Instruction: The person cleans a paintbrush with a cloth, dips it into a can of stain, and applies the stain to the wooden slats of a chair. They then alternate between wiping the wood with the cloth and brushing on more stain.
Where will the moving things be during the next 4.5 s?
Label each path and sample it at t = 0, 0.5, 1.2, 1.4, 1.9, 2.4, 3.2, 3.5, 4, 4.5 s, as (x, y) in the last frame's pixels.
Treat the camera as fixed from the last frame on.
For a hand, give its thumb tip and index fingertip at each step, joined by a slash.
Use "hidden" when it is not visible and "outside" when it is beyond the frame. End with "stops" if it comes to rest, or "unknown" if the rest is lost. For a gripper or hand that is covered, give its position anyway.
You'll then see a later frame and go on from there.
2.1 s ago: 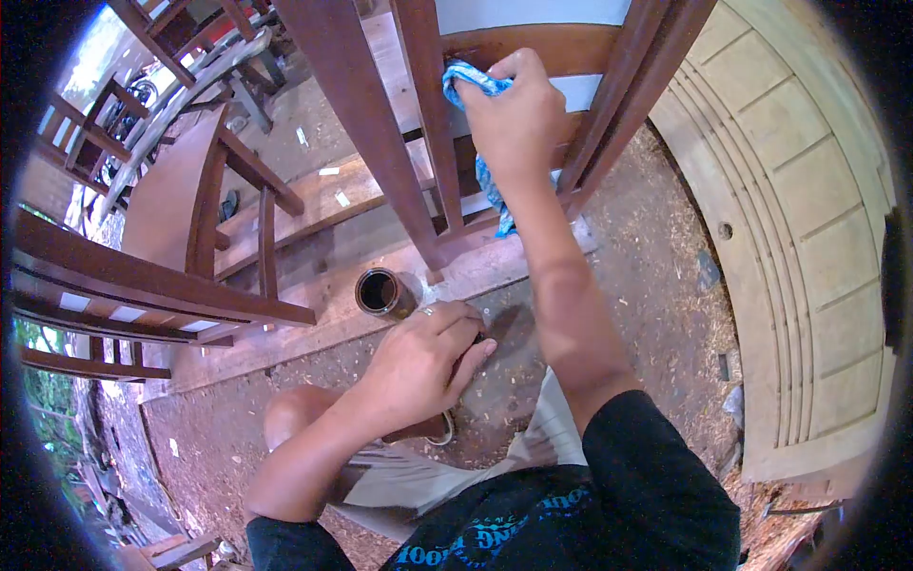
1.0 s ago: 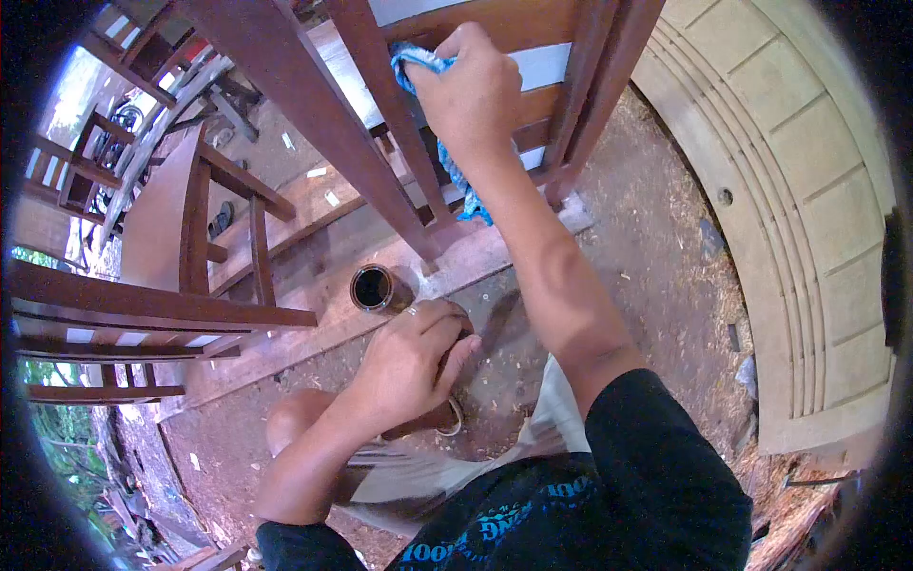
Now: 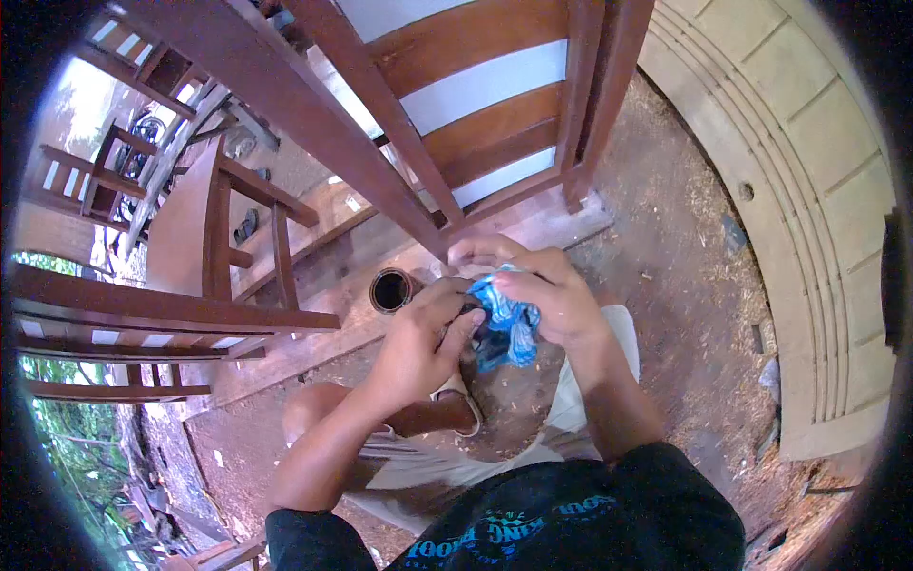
blue patterned cloth: (504, 317) (480, 94) (436, 90) (431, 93) (408, 94) (481, 141) (436, 154) (436, 153) (527, 143) (550, 247)
left hand: (476, 319)/(474, 310) (457, 325)/(451, 316) (447, 331)/(438, 320) (447, 335)/(438, 321) (447, 337)/(439, 324) (451, 339)/(443, 328) (450, 340)/(438, 335) (453, 340)/(443, 325) (444, 339)/(435, 325) (453, 337)/(448, 322)
right hand: (494, 285)/(474, 278) (478, 115)/(476, 85) (435, 94)/(436, 71) (430, 98)/(429, 74) (415, 105)/(404, 78) (464, 69)/(474, 71) (408, 74)/(441, 80) (410, 70)/(436, 80) (543, 51)/(554, 71) (583, 190)/(569, 186)

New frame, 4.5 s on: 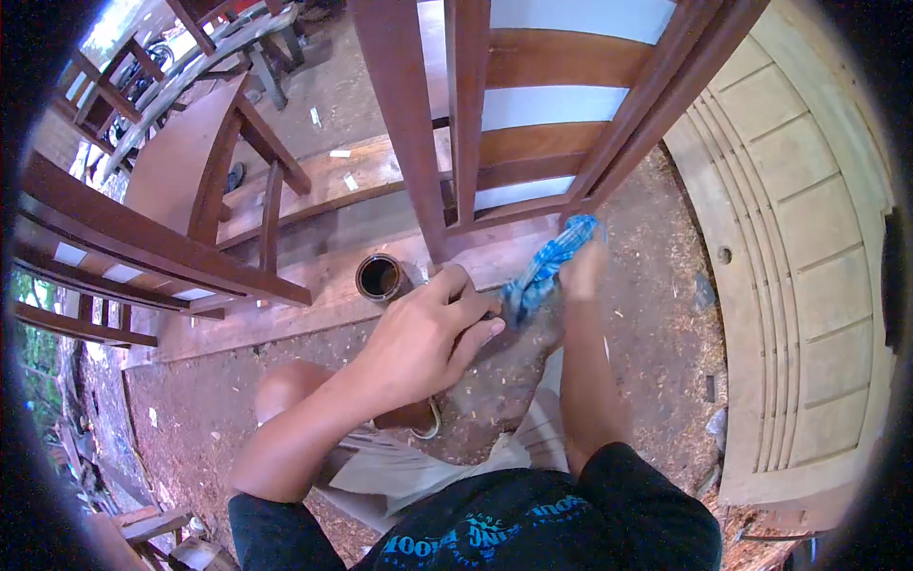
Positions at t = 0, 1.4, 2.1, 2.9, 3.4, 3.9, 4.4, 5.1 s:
yellow-handled paintbrush: hidden (572, 196) (560, 163) (557, 166) (556, 165) (557, 164) (558, 191) (550, 205)
left hand: (492, 327)/(486, 312) (471, 338)/(472, 318) (462, 337)/(461, 325) (465, 341)/(464, 327) (468, 343)/(464, 329) (472, 349)/(467, 333) (475, 357)/(470, 338) (447, 289)/(426, 291)
right hand: (591, 222)/(579, 215) (582, 207)/(581, 193) (571, 171)/(568, 159) (567, 170)/(563, 160) (565, 171)/(563, 161) (564, 178)/(563, 162) (560, 203)/(563, 184) (563, 224)/(560, 205)

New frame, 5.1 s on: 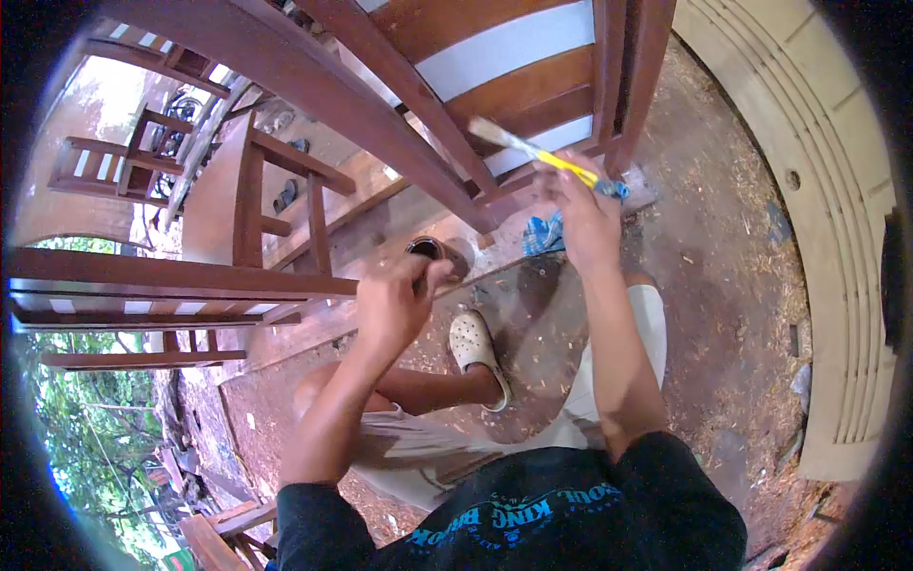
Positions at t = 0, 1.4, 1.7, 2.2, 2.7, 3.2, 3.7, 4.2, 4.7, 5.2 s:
yellow-handled paintbrush: (545, 157) (578, 218) (562, 218) (613, 229) (712, 220) (708, 253) (656, 139) (664, 103) outside outside
left hand: (446, 271)/(428, 276) (404, 159)/(397, 191) (455, 234)/(449, 226) (479, 230)/(472, 256) (554, 224)/(554, 227) (550, 226)/(550, 227) (547, 231)/(542, 229) (586, 188)/(585, 191) (678, 113)/(668, 129) (658, 159)/(658, 163)
right hand: (564, 175)/(559, 154) (603, 227)/(592, 214) (592, 222)/(574, 214) (641, 236)/(625, 229) (748, 235)/(731, 226) (751, 258)/(748, 245) (672, 142)/(667, 126) (681, 113)/(681, 99) (669, 3)/outside outside

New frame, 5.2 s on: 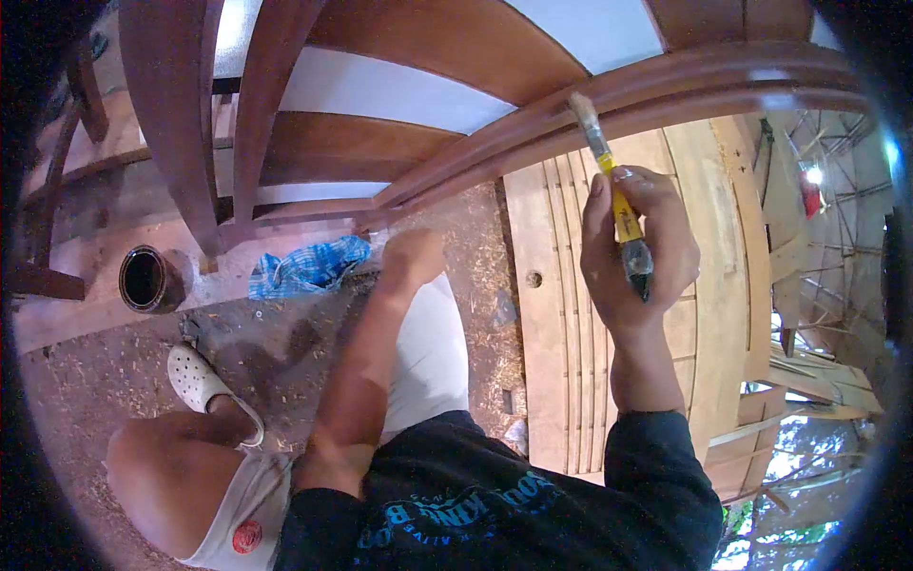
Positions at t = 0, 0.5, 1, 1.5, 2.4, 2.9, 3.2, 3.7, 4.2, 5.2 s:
yellow-handled paintbrush: (613, 188) (614, 191) (609, 242) (542, 273) (580, 51) (591, 61) (578, 55) (580, 61) (563, 64) (567, 194)
left hand: (436, 251)/(431, 253) (430, 249)/(429, 249) (433, 253)/(432, 251) (391, 258)/(376, 253) (253, 328)/(222, 300) (264, 345)/(227, 310) (264, 340)/(230, 308) (263, 320)/(232, 297) (271, 326)/(237, 298) unknown
right hand: (602, 178)/(619, 176) (590, 181)/(609, 181) (611, 243)/(618, 241) (554, 303)/(564, 273) (564, 106)/(602, 60) (580, 121)/(607, 78) (573, 121)/(608, 75) (558, 121)/(608, 77) (540, 125)/(593, 78) (576, 235)/(581, 199)

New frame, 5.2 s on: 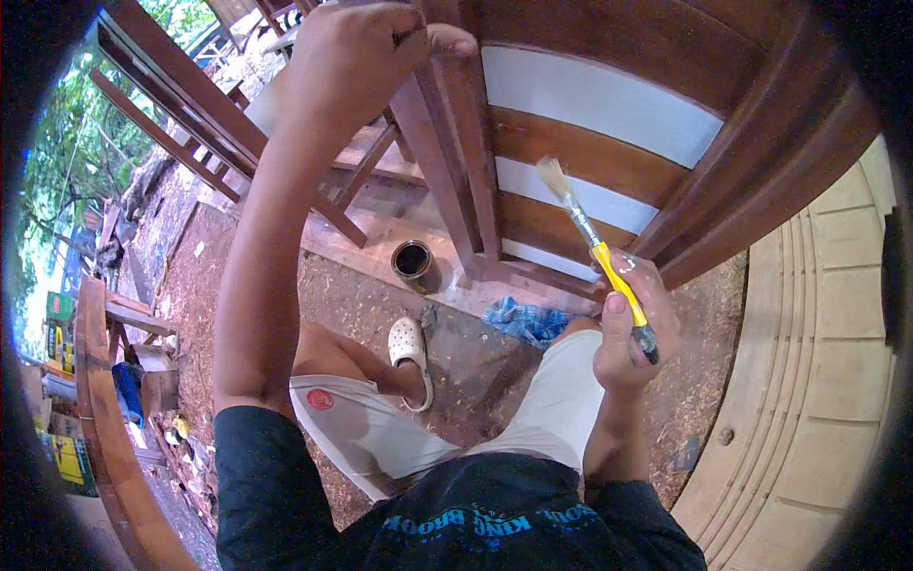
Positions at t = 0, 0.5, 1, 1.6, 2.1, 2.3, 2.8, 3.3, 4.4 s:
yellow-handled paintbrush: (601, 254) (593, 257) (594, 264) (698, 275) hidden (874, 246) hidden hidden hidden
left hand: (445, 33)/(410, 32) (443, 25)/(407, 46) (453, 53)/(423, 89) (420, 204)/(416, 208) (425, 220)/(433, 220) (436, 220)/(438, 222) (442, 227)/(436, 222) (440, 228)/(433, 221) (448, 227)/(441, 215)
right hand: (611, 291)/(615, 261) (612, 289)/(607, 257) (614, 297)/(610, 264) (741, 306)/(743, 288) unknown

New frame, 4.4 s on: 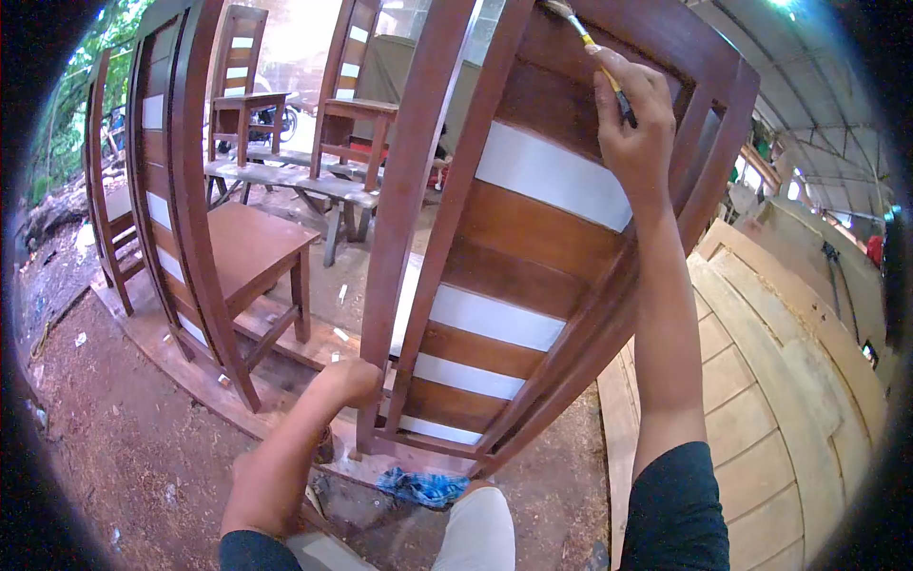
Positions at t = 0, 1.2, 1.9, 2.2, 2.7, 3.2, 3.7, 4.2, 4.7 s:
yellow-handled paintbrush: (592, 51) (675, 108) (629, 91) (698, 216) (684, 379) (516, 451) (484, 458) (453, 450) (481, 417)
left hand: (375, 399)/(366, 390) (373, 399)/(368, 394) (371, 397)/(367, 392) (372, 400)/(361, 397) (364, 395)/(365, 397) (372, 399)/(366, 401) (368, 396)/(362, 400) (339, 390)/(336, 392) (312, 403)/(313, 403)
right hand: (601, 80)/(599, 54) (672, 128)/(677, 106) (623, 110)/(626, 94) (708, 236)/(705, 220) (687, 418)/(694, 393) (529, 460)/(524, 453) (468, 478)/(475, 467) (456, 468)/(456, 460) (488, 426)/(483, 418)

